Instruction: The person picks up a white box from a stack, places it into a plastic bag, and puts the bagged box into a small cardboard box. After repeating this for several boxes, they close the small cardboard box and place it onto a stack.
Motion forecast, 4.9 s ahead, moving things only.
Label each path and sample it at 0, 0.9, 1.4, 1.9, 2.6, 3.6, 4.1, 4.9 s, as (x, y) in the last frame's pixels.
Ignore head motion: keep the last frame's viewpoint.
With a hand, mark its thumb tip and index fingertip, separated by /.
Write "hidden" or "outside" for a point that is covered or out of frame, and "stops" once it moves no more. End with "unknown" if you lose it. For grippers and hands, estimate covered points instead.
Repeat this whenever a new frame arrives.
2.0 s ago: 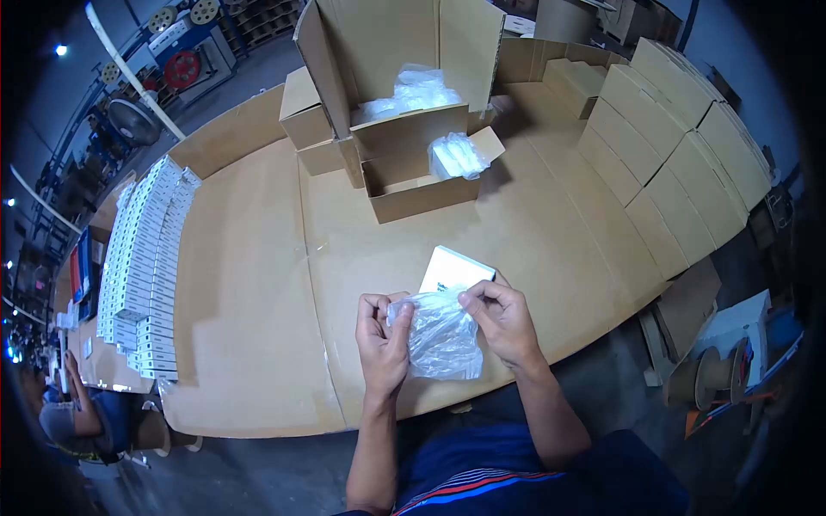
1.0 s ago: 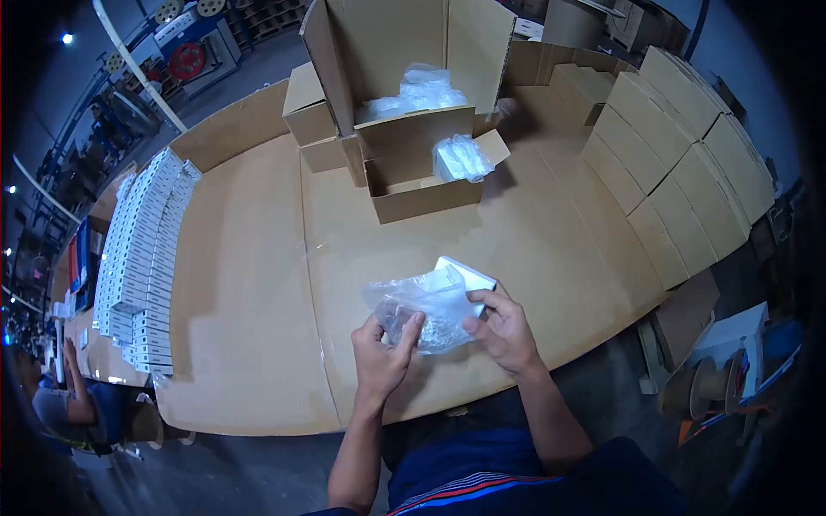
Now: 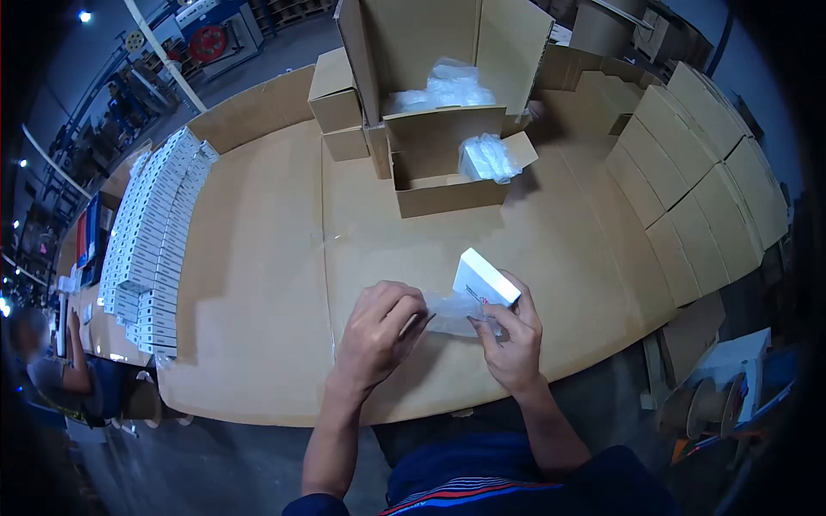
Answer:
white box with logo: (485, 283) (487, 296) (513, 276) (460, 257) (449, 280) (451, 304) (464, 314) (462, 326)
clear plastic bag: (452, 316) (435, 300) (443, 315) (445, 323) (446, 325) (446, 303) (461, 315) (458, 323)
left hand: (425, 315)/(420, 310) (413, 297)/(355, 243) (449, 333)/(437, 312) (449, 339)/(438, 316) (434, 323)/(435, 301) (396, 297)/(415, 273) (437, 309)/(449, 301) (421, 302)/(432, 290)
right hand: (473, 319)/(480, 310) (471, 324)/(474, 322) (521, 286)/(517, 271) (491, 256)/(510, 237) (469, 256)/(476, 249) (480, 308)/(480, 272) (480, 318)/(474, 307) (473, 335)/(468, 311)

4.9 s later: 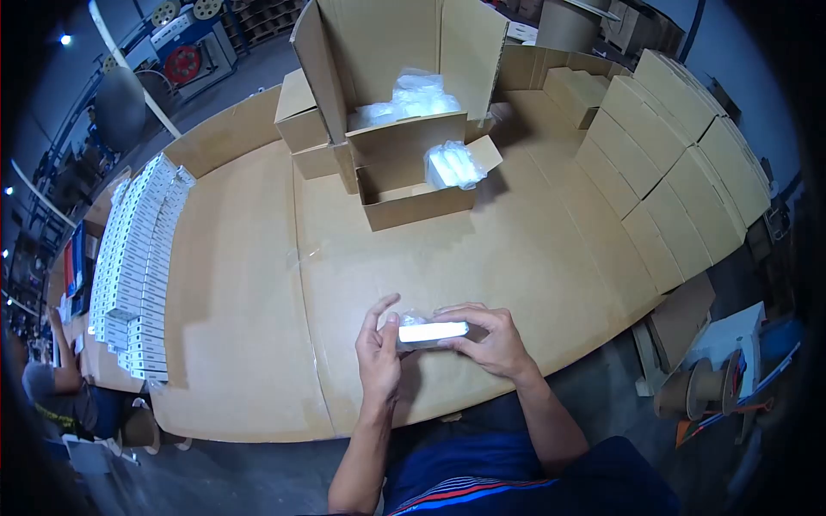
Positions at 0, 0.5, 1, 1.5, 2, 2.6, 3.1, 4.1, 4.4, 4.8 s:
white box with logo: (430, 334) (436, 330) (446, 231) (434, 157) (435, 170) (426, 177) stops
clear plastic bag: (427, 332) (432, 332) (444, 228) (432, 154) (432, 170) (424, 176) stops
white box with logo: hidden hidden hidden hidden hidden hidden hidden (121, 325) (130, 326) (232, 293)
left hand: (391, 313)/(403, 300) (428, 340)/(426, 323) (392, 256)/(372, 216) (387, 241)/(364, 199) (383, 239)/(364, 199) (388, 241)/(365, 198) (197, 294)/(173, 273) (124, 336)/(116, 326) (143, 349)/(131, 340) (245, 331)/(230, 325)
right hand: (446, 342)/(439, 319) (455, 334)/(447, 313) (471, 242)/(478, 233) (435, 167)/(440, 157) (432, 178)/(439, 178) (434, 208)/(434, 196) (286, 237)/(264, 211) (130, 300)/(113, 295) (136, 313)/(129, 280) (239, 298)/(230, 287)

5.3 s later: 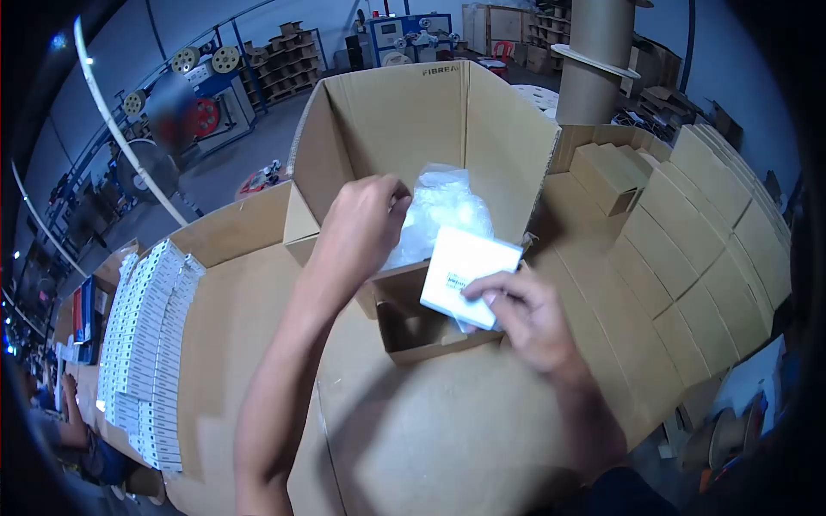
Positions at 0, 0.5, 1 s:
white box with logo: (470, 276) (463, 166) (474, 170)
clear plastic bag: hidden (419, 223) (434, 165)
left hand: (407, 204)/(399, 200) (409, 235)/(399, 223) (433, 180)/(421, 177)
right hand: (486, 295)/(465, 293) (464, 184)/(452, 175) (452, 184)/(459, 177)

